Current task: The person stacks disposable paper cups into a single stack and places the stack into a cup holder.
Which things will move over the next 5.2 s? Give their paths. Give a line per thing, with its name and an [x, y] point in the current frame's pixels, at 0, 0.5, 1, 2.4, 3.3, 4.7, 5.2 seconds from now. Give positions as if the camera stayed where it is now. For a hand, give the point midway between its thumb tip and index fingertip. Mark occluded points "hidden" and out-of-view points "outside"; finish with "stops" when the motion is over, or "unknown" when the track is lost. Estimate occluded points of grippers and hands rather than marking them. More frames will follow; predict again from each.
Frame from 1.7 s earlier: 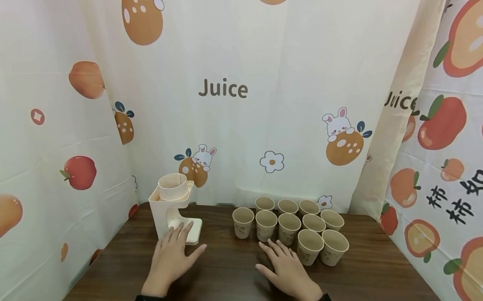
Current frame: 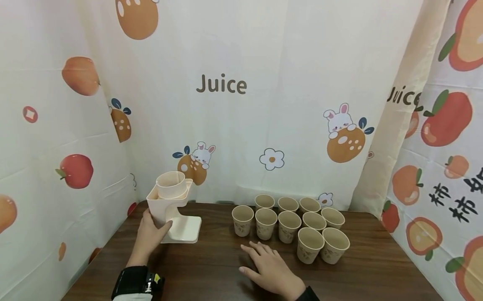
cream plastic cup holder: [171, 207] [170, 208] [171, 210] [178, 219] [184, 223] stops
left hand: [157, 216] [156, 217] [158, 220] [163, 229] [170, 233] [169, 250] [182, 254]

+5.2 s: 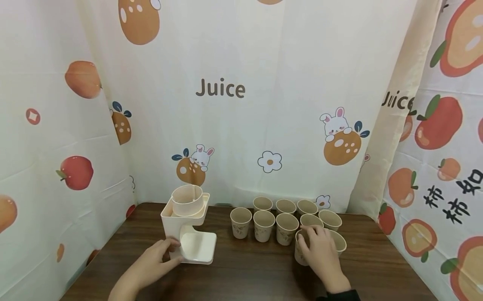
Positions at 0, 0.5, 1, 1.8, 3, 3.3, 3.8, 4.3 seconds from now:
brown paper cup: [304, 247] [304, 248] [304, 248] [303, 249] [282, 254] [276, 256] [267, 259] [261, 262]
left hand: [180, 255] [191, 259] [207, 259] [222, 262] [252, 260] [256, 257] [263, 259] [265, 261]
right hand: [302, 233] [299, 235] [299, 236] [296, 237] [273, 245] [267, 248] [259, 251] [252, 256]

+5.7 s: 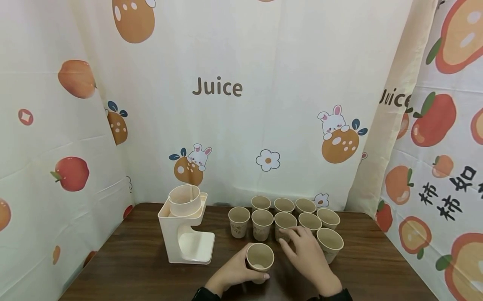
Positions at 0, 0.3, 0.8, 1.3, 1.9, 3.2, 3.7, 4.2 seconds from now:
brown paper cup: [330, 245] [330, 245] [324, 246] [325, 247] [326, 248] [309, 240] [300, 235] [285, 233]
right hand: [281, 238] [299, 233] [314, 233] [318, 235] [318, 240] [305, 232] [298, 229] [283, 230]

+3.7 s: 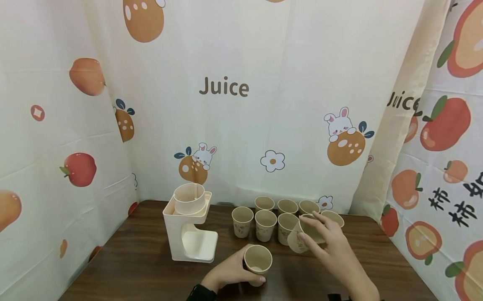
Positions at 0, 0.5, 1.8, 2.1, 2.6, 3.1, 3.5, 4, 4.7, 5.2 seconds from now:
brown paper cup: [305, 235] [291, 233] [261, 250] [258, 253] [257, 257] stops
right hand: [302, 230] [287, 231] [252, 252] [248, 258] [247, 261] [248, 261] [248, 259] [255, 250] [274, 236] [280, 227]

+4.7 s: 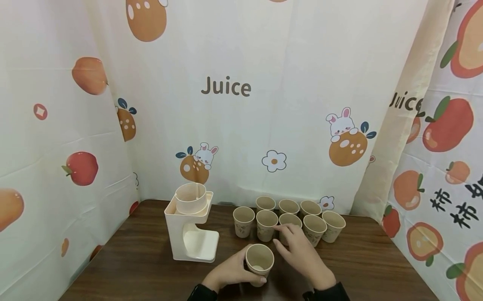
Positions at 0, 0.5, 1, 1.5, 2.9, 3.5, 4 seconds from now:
brown paper cup: [290, 223] [287, 229] [287, 229] [287, 230] [287, 242] [286, 240] [285, 236]
right hand: [275, 236] [281, 228] [281, 223] [281, 225] [280, 239] [278, 233] [275, 228]

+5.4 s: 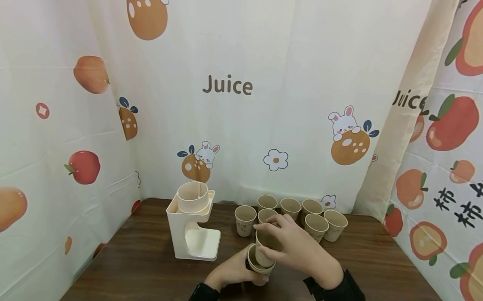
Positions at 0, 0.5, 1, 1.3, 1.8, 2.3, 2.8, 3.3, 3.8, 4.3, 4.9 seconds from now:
brown paper cup: [267, 247] [263, 251] [260, 255] stops
brown paper cup: [267, 217] [267, 217] [267, 217] [267, 217] [267, 217] [267, 217] [267, 217] [267, 217] [265, 225] [266, 225] [269, 228]
right hand: [257, 241] [253, 248] [251, 256] [250, 259] [249, 261] [249, 260] [259, 236] [265, 226] [262, 223] [258, 221] [263, 225]

